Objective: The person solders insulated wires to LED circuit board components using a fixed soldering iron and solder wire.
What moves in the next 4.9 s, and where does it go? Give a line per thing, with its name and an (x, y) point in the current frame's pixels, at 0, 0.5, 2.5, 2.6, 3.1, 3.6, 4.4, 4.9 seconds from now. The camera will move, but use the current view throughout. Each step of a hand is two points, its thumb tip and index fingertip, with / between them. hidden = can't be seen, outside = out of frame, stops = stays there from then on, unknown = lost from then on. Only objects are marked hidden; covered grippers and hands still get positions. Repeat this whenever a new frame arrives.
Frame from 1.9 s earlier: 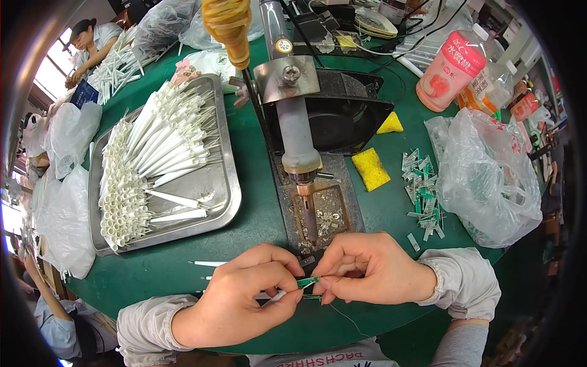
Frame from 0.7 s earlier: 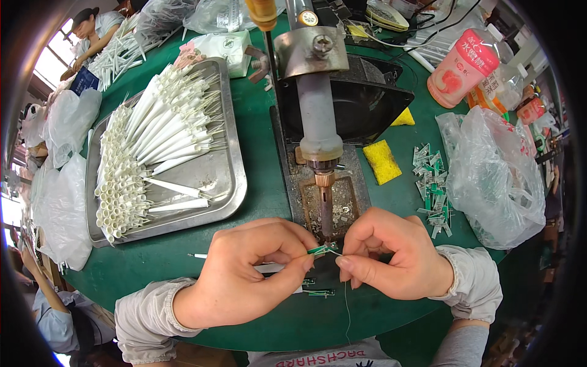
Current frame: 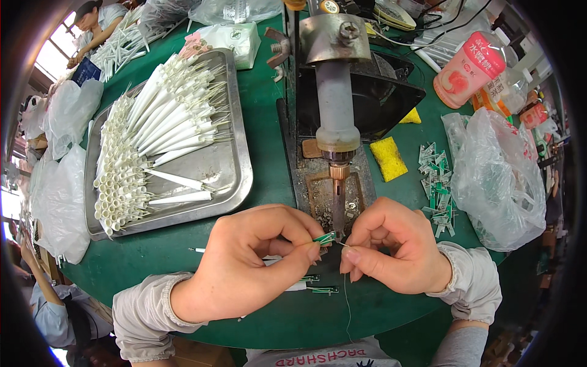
thin solder wire: (348, 301) (356, 301) (385, 313) (384, 323) (371, 317) (372, 321) (366, 317) (368, 319)
white tube with wire leads: (270, 262) (258, 294) (249, 282) (249, 282) hidden hidden hidden hidden
small green circuit board: (325, 239) (323, 235) (309, 278) hidden hidden hidden hidden hidden
white tube with wire leads: (175, 179) (175, 179) hidden (250, 268) hidden hidden hidden (289, 296)
small green circuit board: hidden hidden (337, 270) (324, 284) (323, 292) (323, 280) (320, 282) (329, 272)
left hand: (310, 252)/(311, 253) (304, 247)/(304, 247) (211, 202)/(227, 191) (250, 260)/(269, 249) (304, 300)/(315, 300) (309, 295)/(312, 286) (301, 301)/(307, 301) (309, 295)/(313, 289)
right hand: (347, 252)/(355, 241) (353, 254)/(361, 242) (355, 283)/(357, 274) (343, 301)/(345, 289) (336, 298)/(333, 293) (345, 291)/(341, 286) (340, 296)/(332, 287) (341, 293)/(339, 288)

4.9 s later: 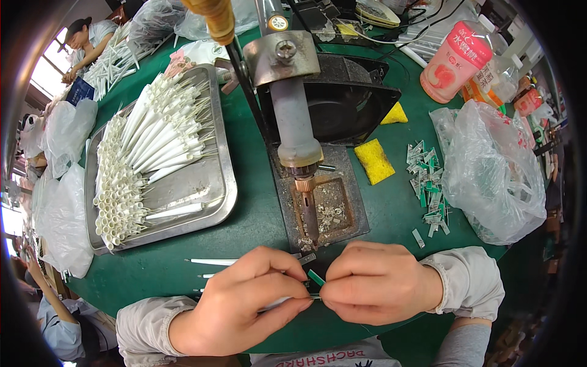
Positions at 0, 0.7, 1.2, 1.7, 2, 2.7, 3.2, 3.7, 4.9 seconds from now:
thin solder wire: (357, 322) (359, 324) (357, 321) (386, 297) (359, 304) (352, 302) (348, 300) (408, 298) (446, 267)
white tube with wire leads: (275, 302) (269, 299) (268, 300) (266, 273) (267, 272) (258, 287) (252, 298) (257, 259) (241, 281)
small green circuit board: (316, 278) (311, 285) (314, 291) (316, 255) (319, 250) (314, 247) (314, 242) (300, 257) (301, 277)
left hand: (298, 300)/(300, 294) (300, 304)/(301, 298) (296, 304)/(297, 299) (301, 267)/(299, 269) (303, 261)/(300, 262) (298, 260)/(293, 260) (294, 253)/(287, 251) (284, 268)/(279, 269) (187, 164)/(189, 158)
right hand: (330, 298)/(326, 293) (334, 294)/(329, 282) (334, 295)/(327, 278) (345, 265)/(353, 257) (337, 260)/(352, 252) (336, 257)/(350, 249) (332, 253)/(345, 247) (385, 235)/(395, 229) (421, 165)/(426, 162)

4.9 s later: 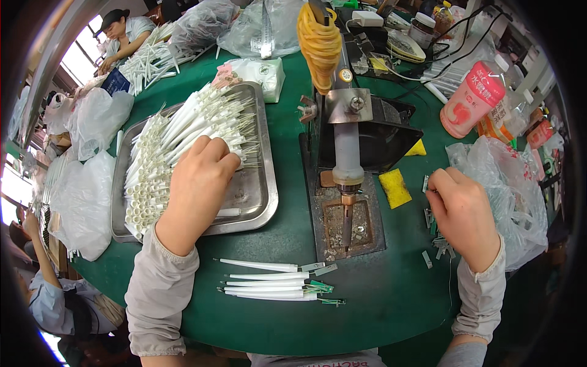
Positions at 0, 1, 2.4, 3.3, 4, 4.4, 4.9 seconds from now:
thin solder wire: (450, 284) (370, 324) (359, 318) (360, 307) (353, 307) (351, 306) (430, 274)
white tube with wire leads: hidden (235, 294) (289, 300) (294, 275) hidden hidden (281, 263)
small green circuit board: (427, 183) (341, 312) (332, 293) (338, 261) (334, 254) (337, 254) (320, 263)
left hand: (228, 171)/(232, 165) (309, 300)/(317, 305) (319, 303)/(319, 300) (324, 269)/(323, 269) (323, 261)/(321, 259) (323, 258)/(319, 257) (308, 268)/(306, 268)
right hand: (436, 194)/(440, 191) (349, 298)/(342, 300) (353, 294)/(353, 285) (358, 274)/(369, 267) (356, 267)/(364, 261) (355, 264)/(364, 257) (413, 220)/(424, 214)

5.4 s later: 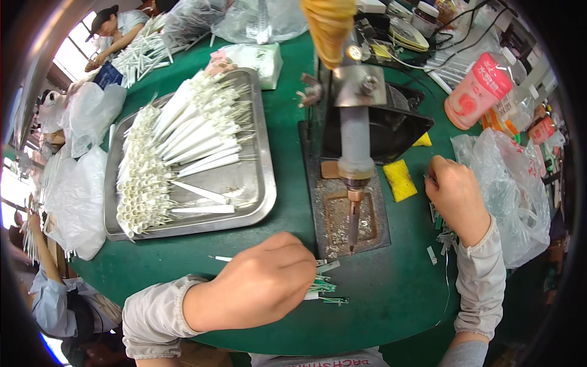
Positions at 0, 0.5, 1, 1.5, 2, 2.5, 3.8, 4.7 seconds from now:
thin solder wire: (448, 280) (447, 281) (407, 316) (376, 327) (375, 327) (362, 317) (369, 310) (357, 309)
white tube with wire leads: (200, 192) (200, 211) (202, 235) (206, 268) (253, 284) (291, 294) (296, 271) hidden
small green circuit board: hidden (432, 183) (376, 261) (338, 305) (335, 287) (334, 287) (340, 257) (338, 252)
left hand: (309, 282)/(307, 280) (222, 200)/(226, 191) (223, 195)/(222, 191) (289, 291)/(301, 280) (311, 297)/(322, 293) (314, 300)/(315, 294) (324, 268)/(321, 271) (323, 262)/(319, 261)
right hand: (432, 178)/(438, 173) (433, 186)/(440, 180) (394, 264)/(389, 258) (351, 307)/(349, 296) (348, 298)/(349, 291) (355, 289)/(355, 281) (359, 272)/(369, 261) (354, 264)/(360, 253)

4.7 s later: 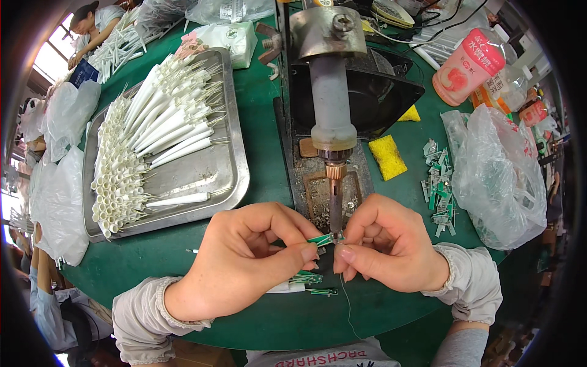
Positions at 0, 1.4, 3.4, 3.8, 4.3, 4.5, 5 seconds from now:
thin solder wire: (349, 303) (450, 263) hidden hidden (359, 312) (353, 314) (350, 314)
small green circuit board: (323, 240) (304, 261) hidden hidden hidden hidden hidden
white tube with wire leads: hidden hidden (223, 273) (251, 277) (278, 281) (275, 288) (280, 289)
small green circuit board: hidden hidden hidden (333, 312) (322, 271) stops
left hand: (307, 252)/(302, 252) (283, 268)/(281, 268) (301, 305)/(307, 300) (301, 308)/(306, 298) (299, 284)/(300, 277) (305, 288)/(301, 280) (305, 290)/(302, 286)
right hand: (342, 254)/(349, 241) (431, 150)/(433, 143) (325, 305)/(327, 297) (342, 303)/(339, 299) (344, 275)/(337, 262) (341, 275)/(330, 262) (340, 275)/(330, 264)

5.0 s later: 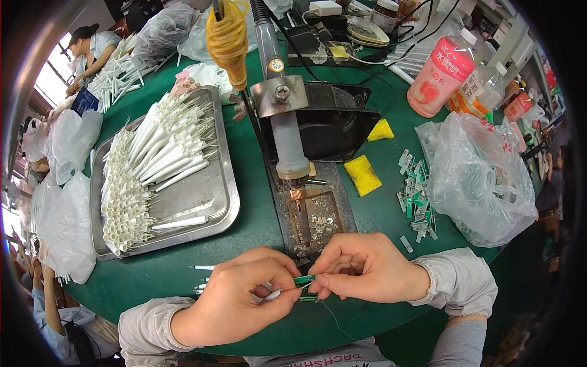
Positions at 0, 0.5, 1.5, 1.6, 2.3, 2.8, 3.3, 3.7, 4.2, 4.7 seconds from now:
thin solder wire: (333, 316) (332, 316) (333, 306) (331, 305) (325, 303) (348, 311) (429, 274) (434, 270) (435, 268) (419, 269)
white tube with wire leads: (271, 295) (268, 297) (260, 274) (259, 274) (248, 292) (239, 304) (260, 276) (259, 282) hidden hidden
small green circuit board: (305, 280) (303, 281) (306, 255) (307, 253) (304, 251) (301, 251) (300, 265) (289, 274) hidden hidden
left hand: (293, 296)/(289, 292) (291, 295)/(288, 291) (290, 266)/(290, 264) (291, 265)/(291, 263) (292, 262)/(289, 262) (286, 261)/(282, 258) (283, 273)/(282, 274) (273, 280)/(270, 277) (194, 170)/(199, 156) (206, 197)/(211, 188)
right hand: (322, 282)/(313, 273) (321, 282)/(310, 273) (321, 266)/(330, 256) (321, 263)/(331, 254) (318, 262)/(327, 253) (321, 276)/(332, 269) (403, 158)/(417, 157) (408, 157)/(418, 153) (410, 173)/(412, 166) (401, 185)/(405, 177)

